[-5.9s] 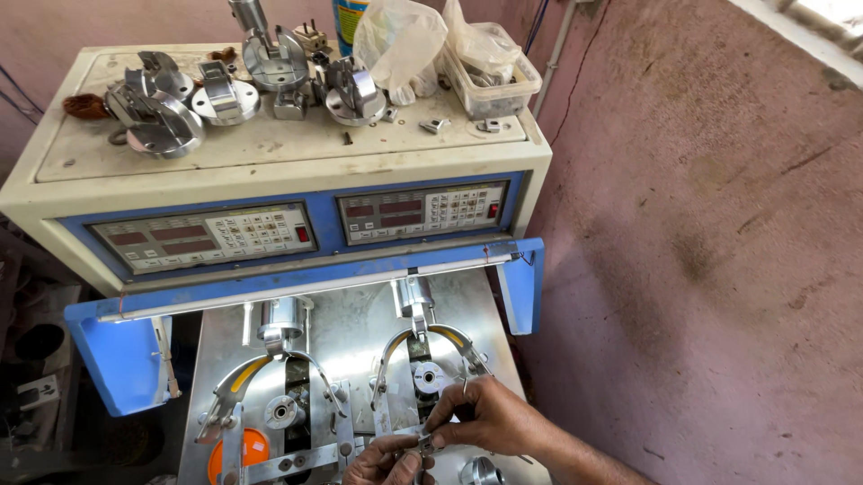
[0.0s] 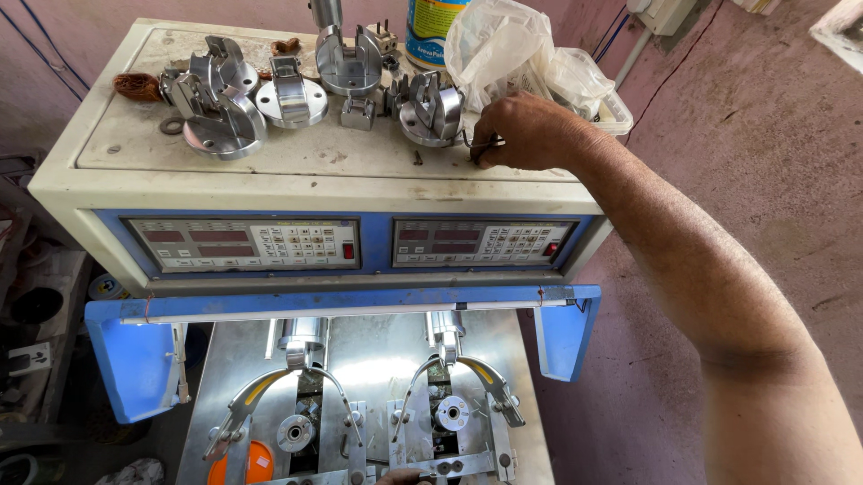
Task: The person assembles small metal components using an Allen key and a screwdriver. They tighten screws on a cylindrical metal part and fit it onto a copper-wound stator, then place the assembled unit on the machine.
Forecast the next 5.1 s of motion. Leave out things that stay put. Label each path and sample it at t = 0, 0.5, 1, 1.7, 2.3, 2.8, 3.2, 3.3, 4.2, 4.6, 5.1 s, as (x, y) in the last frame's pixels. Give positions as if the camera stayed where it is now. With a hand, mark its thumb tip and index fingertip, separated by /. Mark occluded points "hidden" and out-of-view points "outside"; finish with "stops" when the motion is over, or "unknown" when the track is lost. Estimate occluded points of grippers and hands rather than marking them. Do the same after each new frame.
small metal block with threaded hole: hidden hidden hidden (446, 424) outside outside outside outside outside outside outside
short Allen key: (477, 145) (480, 148) (478, 148) (543, 365) outside outside outside outside (474, 483) (475, 480) outside
right hand: (478, 160)/(477, 149) (475, 160)/(473, 152) (471, 168)/(469, 156) (513, 383)/(512, 368) outside outside outside outside outside outside outside

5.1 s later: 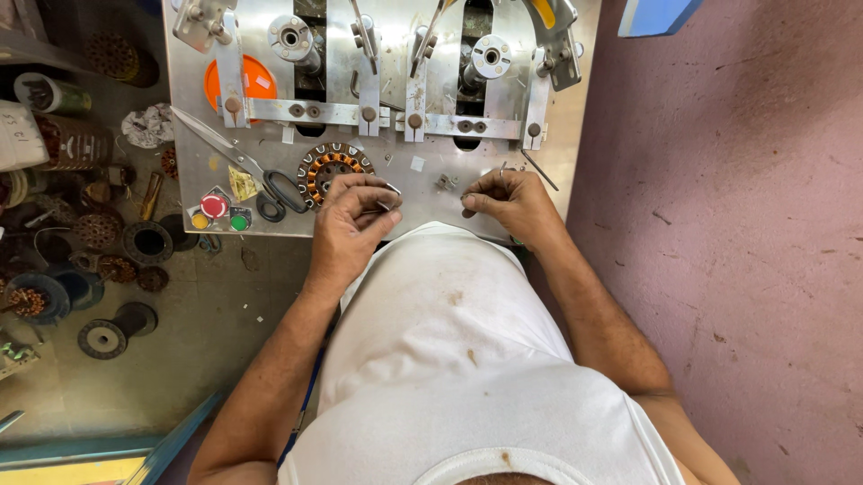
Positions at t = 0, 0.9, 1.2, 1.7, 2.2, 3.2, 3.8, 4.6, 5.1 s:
small metal block with threaded hole: (386, 198) (433, 209) (438, 212) (441, 220) (446, 219) (452, 220) (446, 219) (452, 222) (456, 222)
short Allen key: (502, 172) (447, 205) (511, 176) (500, 252) (548, 204) (548, 214) (478, 227) (519, 226) (511, 224)
left hand: (398, 213)/(392, 194) (435, 225)/(428, 178) (437, 230)/(426, 182) (445, 237)/(440, 197) (447, 239)/(440, 199) (453, 238)/(450, 207) (449, 234)/(444, 202) (451, 239)/(447, 207) (454, 241)/(450, 210)
right hand: (468, 202)/(468, 198) (442, 217)/(455, 209) (468, 203)/(474, 188) (466, 245)/(459, 224) (496, 212)/(502, 202) (510, 201)/(517, 190) (463, 233)/(456, 216) (504, 235)/(501, 211) (484, 230)/(486, 209)

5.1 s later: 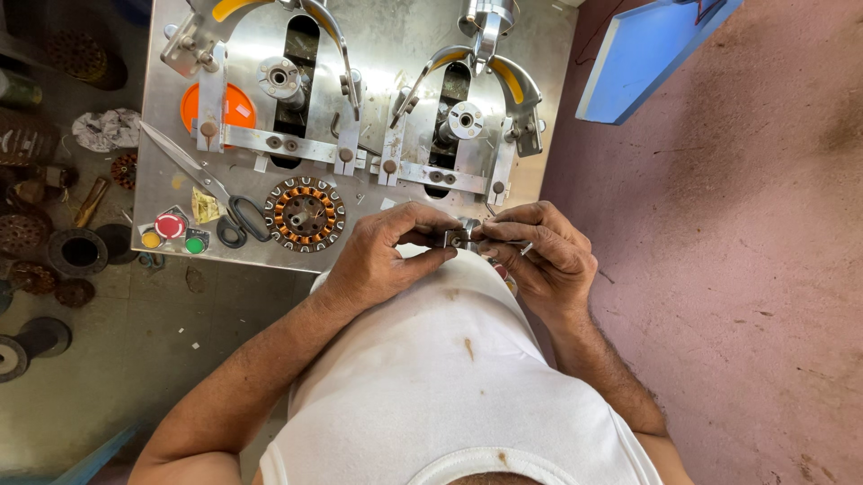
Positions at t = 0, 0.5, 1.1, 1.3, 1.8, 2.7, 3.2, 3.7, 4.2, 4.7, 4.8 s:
small metal block with threaded hole: (456, 238) (453, 240) (448, 241) (448, 241) (447, 242) (445, 241) (442, 240) (427, 237) (391, 244) (394, 241) (398, 241)
short Allen key: (510, 244) (503, 240) (496, 249) (494, 244) (489, 249) (471, 249) (475, 251) (542, 180) (521, 202) (515, 205) (513, 206)
left hand: (451, 257)/(452, 226) (454, 258)/(450, 228) (453, 254)/(452, 235) (453, 256)/(452, 234) (454, 257)/(452, 234) (450, 255)/(451, 234) (448, 252)/(451, 235) (427, 248)/(425, 234) (392, 255)/(385, 241) stops
right hand: (484, 248)/(489, 228) (479, 245)/(486, 227) (474, 249)/(477, 232) (476, 245)/(478, 229) (470, 248)/(475, 231) (460, 245)/(462, 228) (458, 251)/(464, 232) (532, 199)/(539, 180) (517, 201)/(526, 195) (463, 219)/(463, 206) (441, 223)/(431, 211)

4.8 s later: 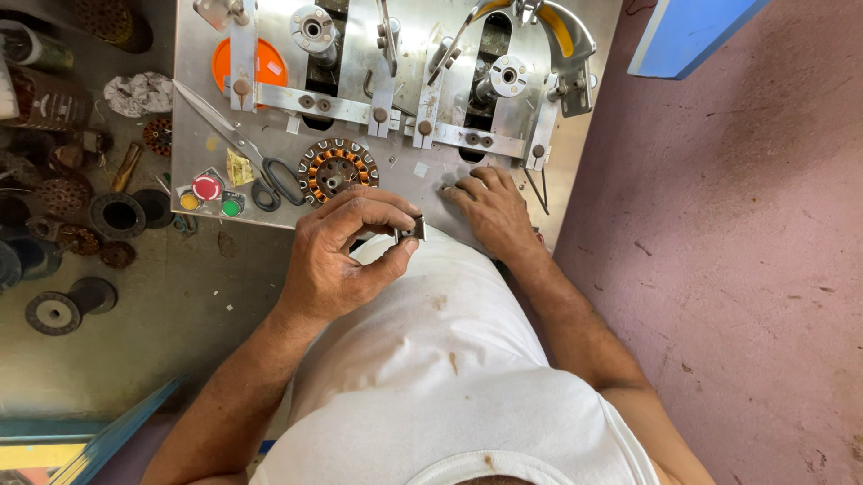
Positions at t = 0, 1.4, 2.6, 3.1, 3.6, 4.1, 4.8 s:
small metal block with threaded hole: (411, 229) (428, 242) (445, 257) (437, 258) (364, 218) (377, 229) (432, 228)
small slotted metal plate: (447, 196) (478, 269) (442, 271) (428, 272) (353, 228) (359, 243) (430, 238)
left hand: (410, 241)/(403, 226) (428, 259)/(428, 230) (447, 281)/(439, 243) (438, 276)/(429, 247) (372, 235)/(350, 208) (386, 244)/(366, 221) (444, 240)/(432, 213)
right hand: (462, 203)/(452, 191) (492, 252)/(484, 238) (451, 236)/(450, 135) (458, 223)/(456, 176) (422, 204)/(417, 190) (415, 198)/(410, 184) (455, 233)/(453, 220)

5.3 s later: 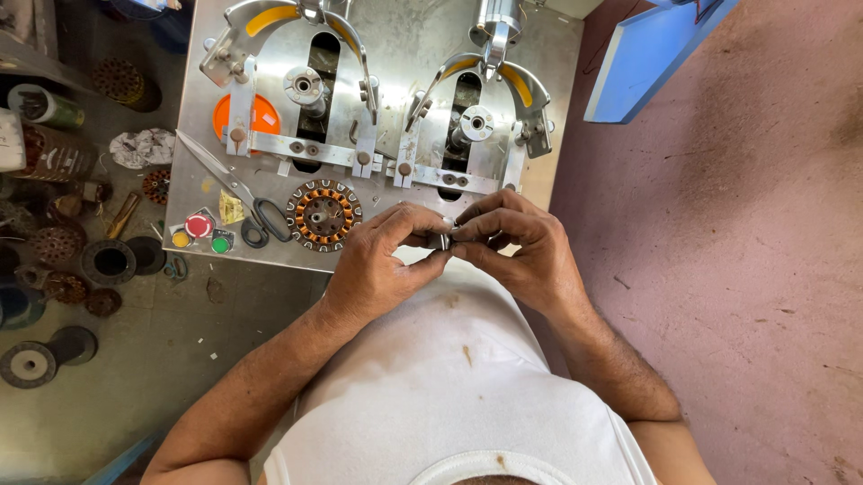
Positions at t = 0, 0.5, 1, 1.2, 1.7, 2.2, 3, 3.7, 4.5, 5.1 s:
small metal block with threaded hole: (440, 241) (451, 238) (458, 241) (458, 242) (462, 243) (461, 244) (467, 236) (466, 240) (462, 240) (457, 240)
small slotted metal plate: (445, 241) (456, 239) (464, 242) (464, 243) (467, 243) (466, 244) (469, 239) (470, 241) (466, 240) (461, 241)
long Allen key: hidden hidden hidden hidden hidden hidden (507, 226) (553, 237) (524, 251) (508, 259)
small dark screw: (452, 241) (462, 239) stops
left hand: (448, 252)/(442, 228) (461, 252)/(455, 225) (463, 255)/(462, 227) (464, 254)/(462, 227) (468, 258)/(466, 229) (468, 255)/(463, 230) stops
right hand: (456, 251)/(460, 235) (470, 246)/(474, 235) (476, 249)/(480, 235) (477, 252)/(482, 238) (482, 248)/(484, 235) (481, 252)/(485, 234) (519, 223)/(526, 220) (544, 243)/(552, 219) (493, 247)/(502, 227) (477, 254)/(496, 240)

